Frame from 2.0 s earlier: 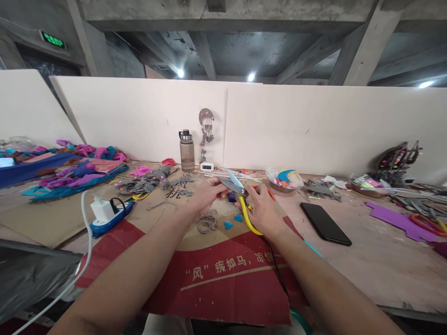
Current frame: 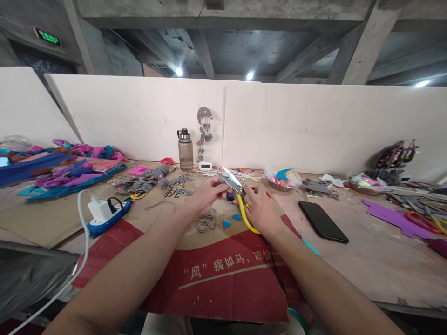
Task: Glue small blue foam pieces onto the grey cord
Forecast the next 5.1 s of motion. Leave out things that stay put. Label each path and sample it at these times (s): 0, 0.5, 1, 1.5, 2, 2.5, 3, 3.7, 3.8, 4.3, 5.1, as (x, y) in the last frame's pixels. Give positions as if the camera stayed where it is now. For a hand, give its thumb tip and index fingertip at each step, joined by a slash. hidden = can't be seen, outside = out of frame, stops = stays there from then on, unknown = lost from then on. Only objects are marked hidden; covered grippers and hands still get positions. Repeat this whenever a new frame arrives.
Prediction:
scissors with yellow and red handles: (240, 194) (251, 199) (264, 205) (280, 213) stops
small grey foam piece: (228, 184) (228, 181) (230, 183) (231, 186) (235, 192) (234, 188) (235, 192) (236, 191) (236, 191) (230, 187) (234, 191)
left hand: (232, 185)/(230, 188) (230, 183)/(232, 178) (233, 188)/(234, 181) (236, 190)/(234, 193) (241, 199)/(239, 193) (238, 191)/(237, 185) (240, 197)/(242, 192) (242, 197)/(242, 192) (242, 196)/(241, 190) (236, 189)/(234, 188) (240, 197)/(239, 190)

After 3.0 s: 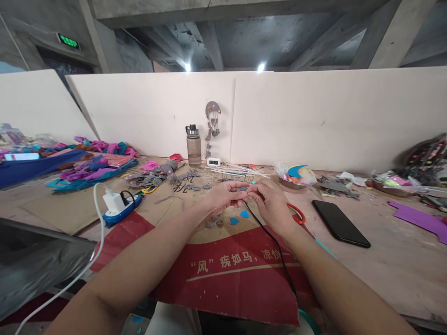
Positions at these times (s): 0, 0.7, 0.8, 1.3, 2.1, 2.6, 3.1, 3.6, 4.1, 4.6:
left hand: (249, 194)/(251, 189) (251, 194)/(251, 188) (250, 192)/(250, 187) (245, 186)/(242, 185) (248, 194)/(247, 187) (246, 187)/(244, 184) (249, 191)/(249, 187) (246, 188)/(245, 187) (248, 190)/(249, 187) (252, 195)/(251, 190)
right hand: (251, 191)/(248, 197) (251, 193)/(251, 197) (252, 190)/(253, 195) (234, 211)/(232, 219) (250, 194)/(248, 197) (253, 188)/(253, 192) (248, 193)/(247, 194) (248, 196)/(249, 201) (250, 191)/(247, 192) (252, 196)/(249, 200)

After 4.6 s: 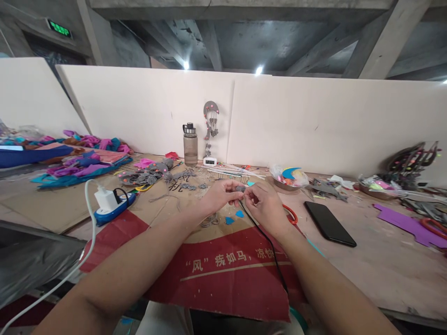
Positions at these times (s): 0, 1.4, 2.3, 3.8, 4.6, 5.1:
left hand: (248, 195)/(247, 190) (246, 195)/(243, 199) (245, 191)/(241, 196) (243, 197)/(241, 200) (247, 194)/(243, 195) (245, 191)/(242, 196)
right hand: (248, 197)/(245, 200) (248, 193)/(247, 195) (253, 190)/(248, 190) (247, 196)/(247, 199) (249, 187)/(251, 198) (249, 187)/(249, 197)

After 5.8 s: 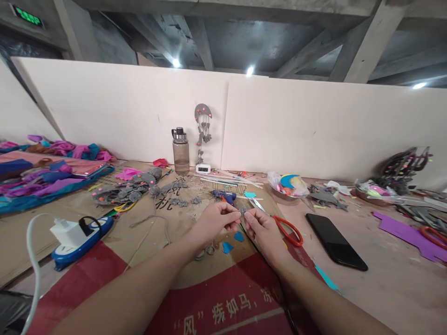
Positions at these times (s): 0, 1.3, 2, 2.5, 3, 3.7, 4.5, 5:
scissors with yellow and red handles: (278, 223) (269, 221) (246, 205) (243, 213) (244, 213) (245, 211) (243, 213) (260, 204)
small grey foam piece: (242, 213) (228, 195) (221, 193) (223, 198) (223, 197) (221, 194) stops
left hand: (244, 214)/(240, 220) (227, 198)/(224, 201) (221, 194)/(214, 196) (224, 196)/(214, 199) (224, 197)/(216, 198) (220, 196)/(214, 187) (218, 196)/(213, 187) (216, 196)/(217, 188)
right hand: (246, 212)/(248, 225) (273, 225)/(277, 222) (253, 219)/(245, 197) (251, 219)/(243, 202) (252, 218)/(244, 201) (254, 216)/(245, 198) (254, 220)/(243, 202) (260, 209)/(256, 199)

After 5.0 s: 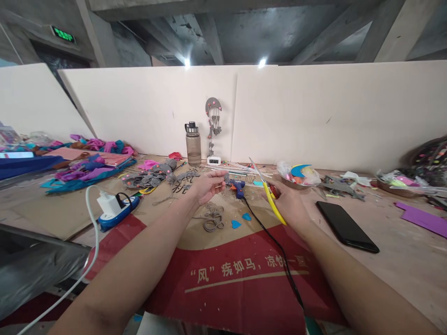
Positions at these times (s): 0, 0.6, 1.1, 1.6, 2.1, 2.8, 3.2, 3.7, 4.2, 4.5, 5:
scissors with yellow and red handles: (267, 187) (271, 186) (255, 188) (250, 196) stops
right hand: (266, 192)/(263, 184) (271, 192)/(268, 185) (256, 199)/(254, 183) (259, 204)/(251, 189) (260, 203)/(253, 189) (261, 202)/(253, 188) (261, 203)/(253, 189) (260, 203)/(251, 189) stops

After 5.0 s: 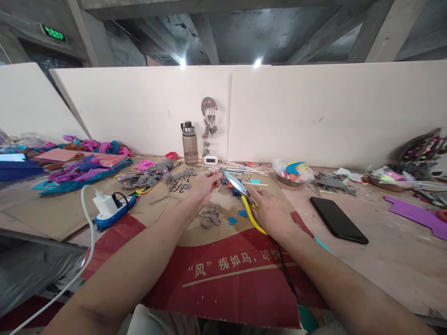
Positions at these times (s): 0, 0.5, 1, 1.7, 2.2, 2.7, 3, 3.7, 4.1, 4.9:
scissors with yellow and red handles: (246, 195) (245, 195) (245, 195) (255, 184) (270, 196) (293, 210) stops
small grey foam piece: (222, 171) (222, 172) (222, 171) (220, 171) (226, 179) (242, 187) (243, 190) stops
left hand: (225, 173)/(221, 175) (225, 174)/(221, 175) (223, 174)/(220, 173) (221, 173)/(217, 174) (230, 179)/(225, 180) (244, 191)/(239, 192) (246, 195)/(242, 196) (243, 200)/(243, 199) (244, 191)/(242, 192) (246, 197)/(246, 198)
right hand: (253, 201)/(247, 189) (254, 203)/(248, 190) (255, 202)/(247, 190) (260, 194)/(257, 186) (273, 199)/(274, 199) (251, 191)/(248, 192) (250, 192)/(249, 194) stops

